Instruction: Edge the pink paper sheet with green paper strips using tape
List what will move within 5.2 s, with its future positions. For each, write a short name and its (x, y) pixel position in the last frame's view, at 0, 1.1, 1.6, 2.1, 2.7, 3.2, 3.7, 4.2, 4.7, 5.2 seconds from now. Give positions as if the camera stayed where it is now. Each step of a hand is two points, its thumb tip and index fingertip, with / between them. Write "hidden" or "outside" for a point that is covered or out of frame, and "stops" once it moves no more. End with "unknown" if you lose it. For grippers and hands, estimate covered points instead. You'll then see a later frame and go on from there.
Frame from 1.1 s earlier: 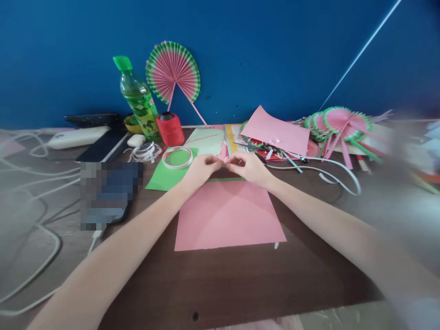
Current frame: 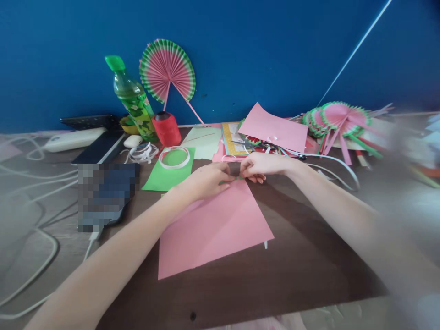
pink paper sheet with green edge: (214, 225) (214, 225) (214, 225) (215, 225) (214, 226) (219, 224) (221, 222) (220, 214) stops
pale green paper sheet: (203, 141) (203, 141) (203, 141) (203, 141) (203, 141) (203, 141) (203, 141) (203, 141) (204, 136) (201, 129)
left hand: (230, 184)/(236, 184) (230, 184)/(234, 186) (231, 182)/(238, 183) (232, 182)/(236, 184) (231, 184)/(242, 179) (239, 194)/(247, 177) (226, 170)/(226, 171) (202, 160)/(204, 154) (211, 156)/(209, 148) (188, 140)/(193, 139)

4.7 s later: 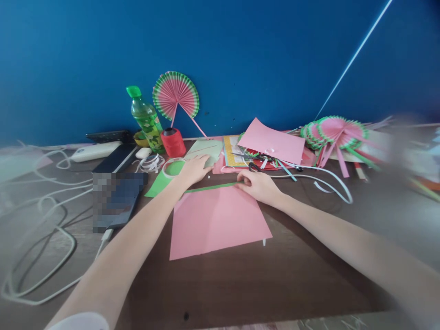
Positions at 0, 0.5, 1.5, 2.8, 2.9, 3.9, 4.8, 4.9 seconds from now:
pale green paper sheet: (206, 149) (203, 143) (198, 130) (197, 126) (198, 126) (208, 117) stops
black-handled scissors: (252, 165) (252, 165) (254, 161) (260, 154) (259, 155) (242, 171) stops
left hand: (212, 167)/(211, 159) (192, 153)/(196, 152) (186, 149)/(181, 143) (196, 152)/(193, 146) (198, 153)/(195, 144) (210, 149)/(209, 144) stops
right hand: (238, 185)/(240, 183) (239, 186)/(240, 183) (254, 168)/(255, 158) (254, 159)/(256, 144) (250, 158)/(249, 151) (233, 178)/(232, 170) (234, 176)/(235, 171) (233, 177)/(236, 172)

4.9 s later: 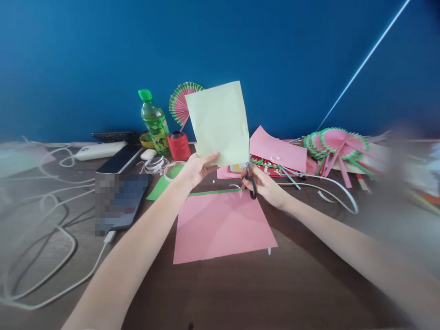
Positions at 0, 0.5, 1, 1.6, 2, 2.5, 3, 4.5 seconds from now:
pale green paper sheet: (219, 124) (219, 125) (223, 129) (224, 133) (222, 137) (226, 143) (226, 143) (231, 150)
black-handled scissors: (250, 176) (250, 172) (251, 170) (252, 170) (252, 170) (253, 167) (252, 167) (257, 169)
left hand: (218, 155)/(218, 150) (219, 155)/(219, 150) (220, 157)/(220, 152) (222, 160)/(221, 154) (225, 164)/(224, 156) (227, 171)/(226, 161) (224, 163)/(224, 158) (227, 168)/(227, 165)
right hand: (242, 182)/(243, 178) (242, 184)/(245, 179) (242, 182)/(245, 177) (243, 180)/(246, 177) (243, 180)/(246, 179) (245, 177)/(244, 174) (244, 179)/(243, 175) (250, 174)/(248, 175)

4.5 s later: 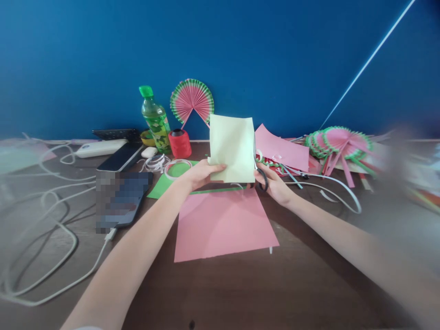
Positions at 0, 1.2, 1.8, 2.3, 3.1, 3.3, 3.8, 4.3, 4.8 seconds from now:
pale green paper sheet: (232, 148) (234, 150) (234, 149) (234, 153) (237, 154) (237, 154) (238, 155) stops
black-handled scissors: (258, 168) (260, 166) (261, 165) (260, 165) (261, 165) (261, 165) (262, 164) (262, 162) (263, 160)
left hand: (228, 167)/(228, 163) (231, 169)/(231, 165) (231, 169)/(232, 166) (232, 170)/(232, 166) (233, 172)/(233, 169) (233, 172)/(233, 169) (234, 174)/(233, 172) stops
right hand: (252, 173)/(249, 173) (253, 170)/(246, 168) (254, 168)/(247, 168) (253, 169)/(247, 167) (256, 168)/(249, 170) (256, 167)/(248, 169) (256, 168)/(254, 173) (255, 168)/(257, 173) (255, 167)/(258, 172)

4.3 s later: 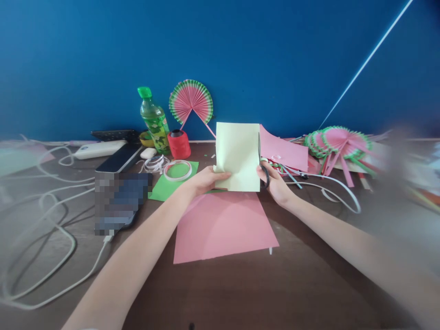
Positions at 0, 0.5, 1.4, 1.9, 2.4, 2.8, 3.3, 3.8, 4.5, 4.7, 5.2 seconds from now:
pale green paper sheet: (238, 157) (239, 158) (243, 164) (244, 165) (207, 154) (197, 147) (202, 155) stops
black-handled scissors: (261, 162) (262, 160) (269, 159) (269, 160) (254, 168) (245, 180) (246, 192) (259, 177) (267, 185) (267, 184) hidden
long pale green paper strip: hidden hidden hidden hidden (271, 178) (260, 188) (258, 199) (218, 180) (217, 194) (218, 194) (221, 197)
left hand: (234, 176)/(233, 173) (234, 176)/(233, 174) (235, 183)/(236, 179) (235, 184)/(236, 180) (207, 151)/(200, 141) (226, 152)/(228, 150) (226, 179)/(231, 182) (213, 179)/(216, 181) (195, 200)/(193, 202) (194, 202)/(191, 203) (198, 204)/(197, 206)
right hand: (255, 168)/(256, 174) (254, 168)/(257, 173) (265, 163)/(255, 163) (263, 163)/(261, 169) (248, 176)/(248, 177) (242, 192)/(241, 189) (246, 197)/(234, 191) (261, 183)/(256, 178) (274, 187)/(264, 182) (253, 214)/(254, 208) (265, 187)/(256, 194)

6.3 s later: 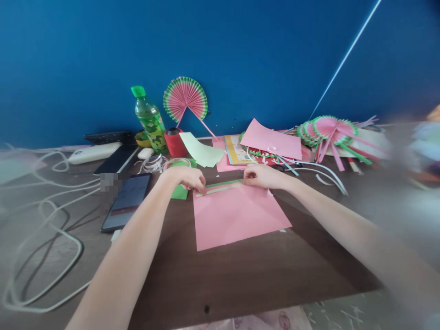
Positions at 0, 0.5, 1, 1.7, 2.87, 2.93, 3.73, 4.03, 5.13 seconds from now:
pale green paper sheet: (201, 151) (201, 151) (201, 151) (201, 151) (204, 152) (204, 152) (207, 142) (208, 138) (227, 125)
black-handled scissors: hidden hidden hidden hidden (274, 175) (275, 175) (270, 164) (260, 162) (247, 167)
left hand: (204, 194)/(199, 195) (204, 194)/(197, 193) (202, 192)/(193, 190) (201, 190)/(193, 191) (197, 154)/(196, 151) (198, 154)/(199, 153) unknown
right hand: (245, 182)/(249, 184) (243, 181)/(250, 184) (243, 182)/(250, 183) (246, 175)/(248, 177) (282, 178)/(269, 167) (282, 178)/(269, 168) (271, 170)/(263, 164) (261, 171)/(253, 171) (247, 176)/(243, 178)

